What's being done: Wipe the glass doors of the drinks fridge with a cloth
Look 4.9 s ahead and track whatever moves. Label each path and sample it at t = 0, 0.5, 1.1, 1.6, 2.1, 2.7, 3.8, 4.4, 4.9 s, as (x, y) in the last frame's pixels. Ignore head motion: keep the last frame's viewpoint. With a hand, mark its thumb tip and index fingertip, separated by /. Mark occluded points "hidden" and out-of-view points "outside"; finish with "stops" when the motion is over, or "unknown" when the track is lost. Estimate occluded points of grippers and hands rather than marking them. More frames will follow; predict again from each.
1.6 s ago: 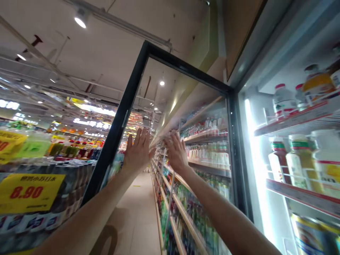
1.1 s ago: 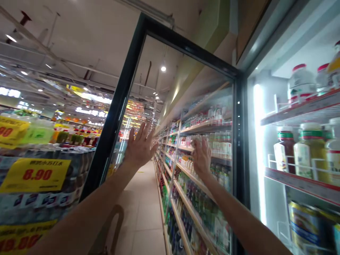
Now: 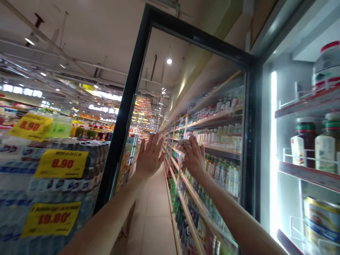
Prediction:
small beige cloth: (188, 145) (196, 145) (217, 144) (213, 152) (212, 156) (236, 166) (207, 161) (203, 171) (222, 177)
right hand: (188, 154)/(184, 143) (195, 153)/(191, 142) (213, 152)/(214, 141) (208, 159)/(208, 148) (208, 163)/(207, 152) (228, 169)/(233, 159) (202, 170)/(203, 157) (200, 179)/(198, 167) (217, 184)/(219, 172)

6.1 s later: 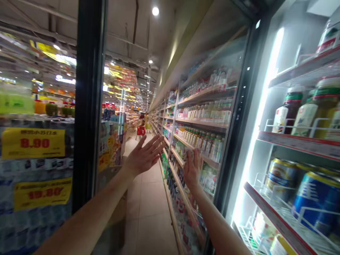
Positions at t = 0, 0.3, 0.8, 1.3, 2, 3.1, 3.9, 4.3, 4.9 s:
small beige cloth: (192, 156) (198, 156) (198, 158) (204, 163) (200, 159) (196, 157) (201, 152) (211, 151) (189, 147)
right hand: (188, 163)/(187, 152) (193, 161)/(196, 150) (194, 165)/(196, 154) (200, 165)/(203, 156) (196, 164)/(197, 154) (191, 162)/(191, 152) (197, 157)/(197, 146) (206, 154)/(209, 144) (187, 153)/(184, 142)

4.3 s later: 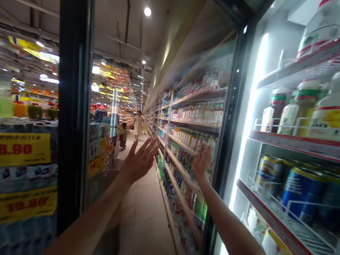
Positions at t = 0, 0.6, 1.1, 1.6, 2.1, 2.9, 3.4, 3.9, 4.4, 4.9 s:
small beige cloth: (205, 151) (183, 148) (174, 151) (180, 154) (178, 160) (203, 148) (207, 132) (190, 122) (176, 124) (166, 110)
left hand: (153, 157)/(161, 146) (153, 157)/(160, 145) (152, 158)/(160, 145) (153, 158)/(160, 146) (153, 157)/(160, 146) (152, 159)/(159, 147) (152, 160)/(159, 148) (152, 159)/(159, 147) (151, 159)/(158, 148) (146, 155)/(152, 143)
right hand: (200, 154)/(203, 144) (181, 154)/(179, 143) (174, 157)/(170, 147) (178, 160)/(173, 150) (176, 164)/(173, 153) (199, 150)/(202, 140) (205, 134)/(206, 125) (186, 130)/(186, 120) (173, 131)/(168, 122) (165, 119)/(157, 108)

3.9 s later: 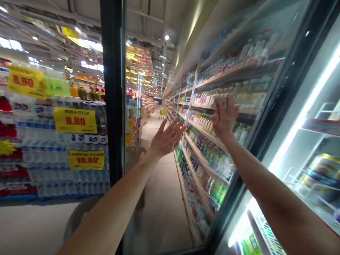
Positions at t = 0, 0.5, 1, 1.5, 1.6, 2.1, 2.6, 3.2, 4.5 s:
small beige cloth: (223, 103) (207, 104) (197, 87) (191, 86) (182, 88) (156, 59) (149, 62) (159, 71) (159, 100)
left hand: (179, 138)/(187, 127) (178, 138)/(185, 128) (174, 134)/(180, 123) (164, 115)/(168, 99) (172, 110)/(177, 91) (164, 67)/(164, 46) (158, 71)/(159, 54) (169, 82)/(169, 62) (162, 111)/(167, 98)
right hand: (216, 112)/(218, 101) (202, 112)/(198, 101) (195, 99)/(188, 85) (188, 95)/(190, 74) (186, 96)/(191, 74) (216, 97)/(225, 81) (213, 102)/(221, 85) (215, 103)/(220, 90) (216, 106)/(220, 93)

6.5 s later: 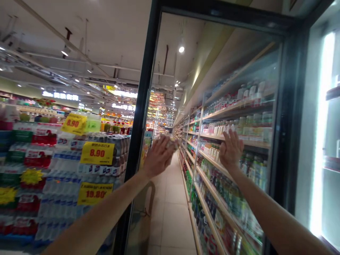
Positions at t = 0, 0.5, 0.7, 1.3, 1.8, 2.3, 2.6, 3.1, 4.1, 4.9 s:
small beige cloth: (169, 145) (188, 151) (180, 137) (165, 121) (167, 118) (162, 133) (165, 145) (169, 136) (173, 123) (165, 146)
left hand: (169, 157)/(176, 146) (185, 162)/(194, 152) (180, 148)/(187, 138) (171, 132)/(173, 119) (172, 129)/(173, 117) (164, 143)/(167, 132) (165, 157)/(171, 147) (172, 146)/(176, 135) (180, 132)/(182, 119) (165, 160)/(172, 149)

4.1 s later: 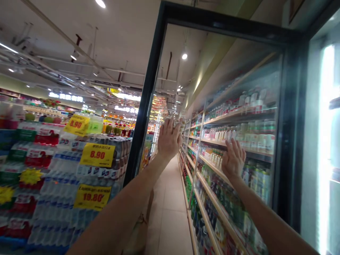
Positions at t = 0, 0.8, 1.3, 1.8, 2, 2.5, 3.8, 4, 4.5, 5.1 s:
small beige cloth: (175, 127) (167, 151) (162, 149) (167, 140) (186, 173) (198, 161) (193, 136) (190, 136) (175, 133) (174, 128)
left hand: (182, 137)/(184, 124) (166, 165)/(173, 154) (163, 162)/(167, 150) (170, 153)/(174, 140) (182, 181)/(193, 173) (194, 168)/(205, 159) (194, 143)/(200, 132) (190, 146)/(195, 136) (178, 142)/(182, 131) (179, 138)/(181, 126)

